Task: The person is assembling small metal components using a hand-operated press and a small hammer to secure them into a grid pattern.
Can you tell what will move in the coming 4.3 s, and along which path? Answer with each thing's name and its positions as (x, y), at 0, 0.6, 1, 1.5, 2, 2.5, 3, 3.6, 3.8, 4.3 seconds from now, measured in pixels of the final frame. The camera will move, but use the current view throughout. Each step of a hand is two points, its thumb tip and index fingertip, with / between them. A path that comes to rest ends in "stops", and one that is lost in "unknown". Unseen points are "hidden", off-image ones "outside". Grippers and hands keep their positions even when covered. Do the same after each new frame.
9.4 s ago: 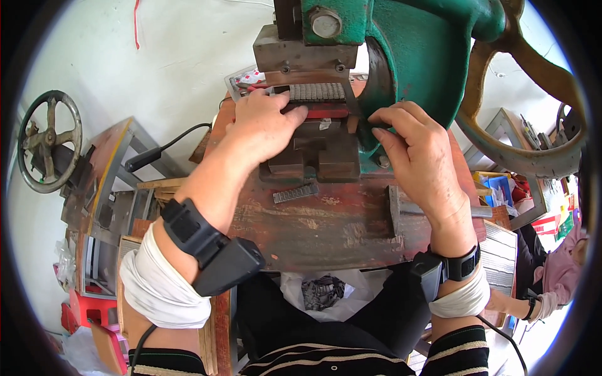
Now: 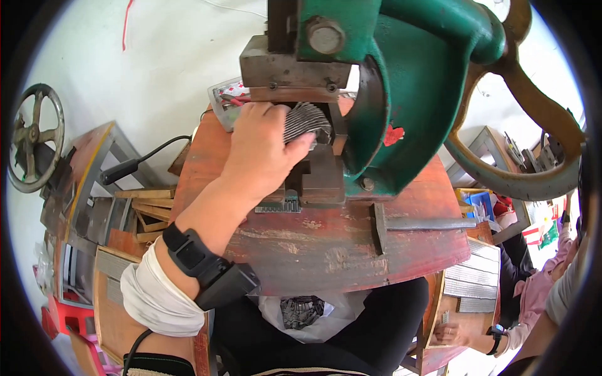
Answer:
bundle of metal link strips: (305, 122) (295, 260) (301, 264) stops
small hammer: (414, 224) (414, 224) (414, 224) (414, 224) (419, 223) (353, 249) (350, 253) (342, 264) (349, 257) (347, 259)
left hand: (302, 138)/(288, 108) (297, 283)/(287, 247) (301, 286)/(295, 246) (307, 285)/(301, 247) (310, 284)/(301, 248) (312, 282)/(300, 245) (311, 283)/(299, 248) stops

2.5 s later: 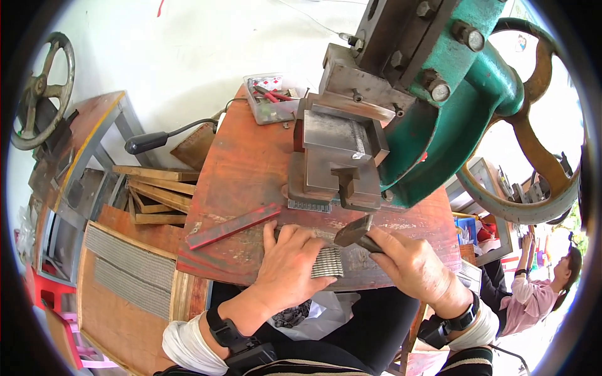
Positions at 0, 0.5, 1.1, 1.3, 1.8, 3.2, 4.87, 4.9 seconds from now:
small hammer: (381, 249) (385, 251) (374, 261) (383, 255) (382, 257) (370, 260) (421, 246) (421, 246)
left hand: (328, 279)/(322, 244) (327, 280)/(320, 246) (327, 281)/(320, 246) (328, 278)/(320, 245) (327, 281)/(319, 247) (327, 282)/(319, 247) (315, 280)/(314, 245) (315, 280)/(314, 245)
right hand: (375, 258)/(369, 226) (370, 263)/(363, 225) (371, 270)/(364, 237) (373, 267)/(369, 234) (370, 270)/(365, 236) (365, 273)/(360, 239) (342, 276)/(328, 255) (341, 276)/(327, 255)

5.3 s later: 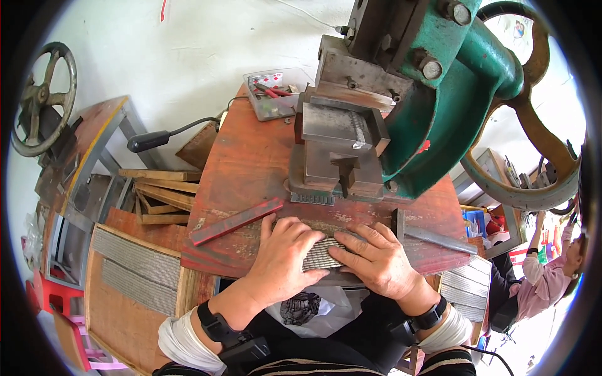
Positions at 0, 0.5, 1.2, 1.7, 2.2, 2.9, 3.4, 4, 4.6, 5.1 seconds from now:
bundle of metal link strips: (321, 254) (316, 252) (317, 255) (311, 257) (315, 257) (322, 256) (328, 255) stops
small hammer: (429, 237) (429, 237) (429, 237) (429, 237) (429, 237) (429, 237) (429, 237) (427, 238) (392, 250) (387, 256)
left hand: (321, 274)/(321, 236) (311, 272)/(308, 234) (313, 274)/(310, 232) (310, 273)/(305, 220) (310, 279)/(310, 238) (327, 272)/(323, 237) (330, 271)/(327, 237) stops
right hand: (345, 270)/(333, 249) (326, 281)/(309, 256) (333, 285)/(318, 264) (313, 288)/(304, 245) (331, 275)/(325, 239) (346, 268)/(333, 243) (354, 269)/(345, 247) (420, 243)/(422, 222) (381, 264)/(378, 233) (380, 269)/(377, 242)

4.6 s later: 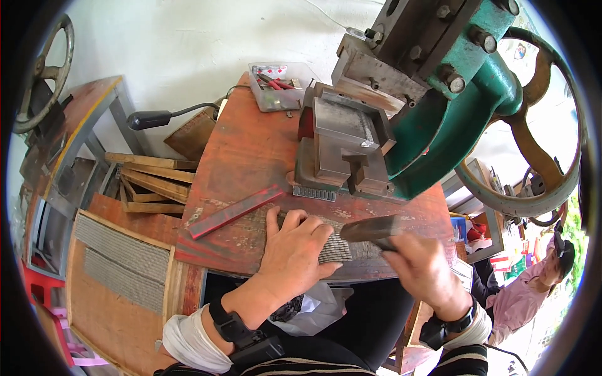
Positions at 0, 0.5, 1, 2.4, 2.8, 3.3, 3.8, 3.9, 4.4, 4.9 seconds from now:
small hammer: (398, 245) (390, 251) (390, 251) (413, 240) (419, 240) (419, 240) (413, 239) (419, 237) (381, 248) (383, 246)
right hand: (381, 259)/(381, 228) (379, 265)/(378, 238) (376, 263)/(373, 230) (401, 246)/(399, 223) (337, 269)/(331, 243) (343, 265)/(333, 243) (399, 244)/(401, 224) (403, 241)/(407, 220) (361, 257)/(358, 226) (364, 256)/(360, 237)

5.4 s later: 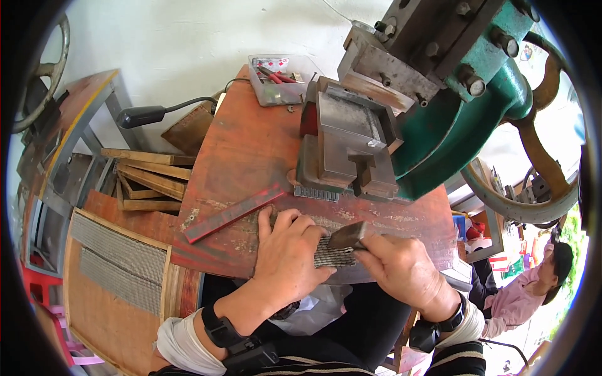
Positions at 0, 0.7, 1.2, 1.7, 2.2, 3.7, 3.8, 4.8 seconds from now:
small hammer: (384, 251) (425, 241) (425, 241) (425, 241) (425, 241) (421, 240) (421, 240) (399, 258)
right hand: (361, 258)/(359, 235) (365, 264)/(361, 241) (342, 269)/(339, 240) (342, 267)/(343, 238) (346, 263)/(347, 232) (404, 242)/(409, 223) (403, 243)/(409, 224) (377, 258)/(377, 229)

